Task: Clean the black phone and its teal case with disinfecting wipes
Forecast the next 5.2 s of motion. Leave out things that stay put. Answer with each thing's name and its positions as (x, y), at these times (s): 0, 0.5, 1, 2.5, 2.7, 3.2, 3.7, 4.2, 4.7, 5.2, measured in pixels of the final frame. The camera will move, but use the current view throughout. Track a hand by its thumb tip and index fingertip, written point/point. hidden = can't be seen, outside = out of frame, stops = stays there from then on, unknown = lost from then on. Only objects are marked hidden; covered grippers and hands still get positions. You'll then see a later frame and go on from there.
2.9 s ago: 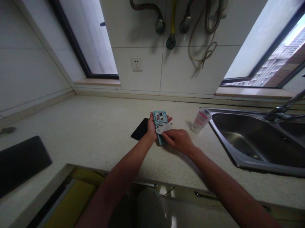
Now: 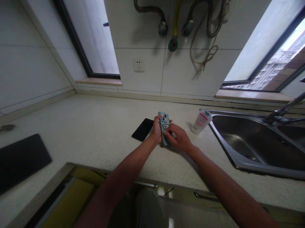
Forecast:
teal phone case: (164, 129) (168, 130) (172, 131) (176, 137) stops
black phone with white back: (143, 129) (143, 129) (143, 129) (150, 131) (152, 127) (160, 128) (160, 126) (165, 133) (168, 137) (167, 138)
white disinfecting wipe: (170, 132) (178, 126) (177, 123) (175, 130) (175, 130) (172, 134) (176, 139) (172, 127) (181, 123) (163, 122)
right hand: (166, 133)/(166, 135) (180, 121)/(181, 123) (179, 122)/(179, 123) (177, 130)/(175, 131) (177, 129)/(175, 130) (169, 129)/(172, 137) (174, 123)/(172, 129) (177, 125)/(175, 119) (186, 117)/(188, 119) (165, 130)/(161, 126)

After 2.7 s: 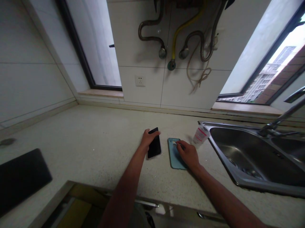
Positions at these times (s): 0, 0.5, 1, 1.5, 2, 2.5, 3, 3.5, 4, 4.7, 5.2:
black phone with white back: (154, 143) (162, 145) (162, 143) (168, 150) (170, 154) (169, 155) (164, 147) (169, 156) (164, 145) (166, 150) (168, 157)
white disinfecting wipe: (175, 144) (174, 151) (177, 154) (173, 143) (181, 138) (164, 136) (162, 146) (167, 135) (159, 143) (167, 135) (166, 136)
left hand: (160, 132)/(152, 130) (157, 130)/(162, 134) (150, 128)/(162, 129) (158, 131)/(172, 134) (162, 132)/(177, 139) (161, 132)/(174, 135) (161, 132)/(170, 133) (165, 132)/(176, 136) (157, 131)/(168, 133) (158, 130)/(170, 134) (163, 130)/(176, 136)
right hand: (178, 144)/(176, 143) (170, 145)/(173, 153) (175, 139)/(173, 143) (178, 141)/(175, 134) (186, 133)/(188, 134) (166, 145)/(162, 141) (165, 154)/(161, 151) (165, 147)/(165, 136) (158, 160)/(153, 151) (164, 147)/(165, 135) (165, 147)/(164, 135)

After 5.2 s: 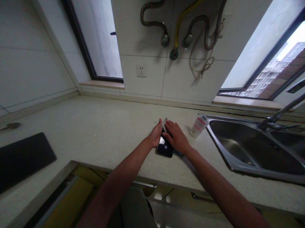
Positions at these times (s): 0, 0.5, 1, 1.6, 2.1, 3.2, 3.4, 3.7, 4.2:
black phone with white back: (165, 141) (165, 135) (158, 128) (158, 129) (162, 130) (169, 128) (170, 128) (174, 127) (174, 127)
white disinfecting wipe: (165, 124) (161, 127) (156, 134) (162, 128) (168, 127) (173, 127) (175, 128) (177, 128) (179, 127)
left hand: (162, 118)/(175, 125) (157, 118)/(173, 125) (147, 117)/(157, 118) (149, 117)/(162, 119) (161, 118)/(165, 121) (179, 134)/(170, 123) (179, 137)/(169, 120) (177, 142)/(171, 118) (176, 143)/(171, 118)
right hand: (164, 134)/(163, 124) (160, 142)/(155, 133) (163, 140)/(155, 141) (167, 132)/(165, 129) (167, 130)/(167, 126) (175, 125)/(173, 121) (175, 124)/(175, 120) (178, 123)/(177, 123) (181, 121)/(181, 120)

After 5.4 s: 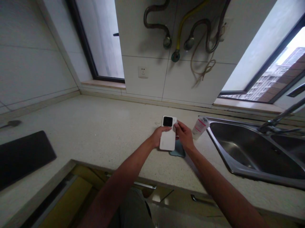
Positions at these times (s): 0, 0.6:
white disinfecting wipe: (175, 127) (169, 129)
left hand: (171, 130)/(174, 131) (166, 119)/(167, 123)
right hand: (175, 125)/(172, 121) (169, 130)/(169, 123)

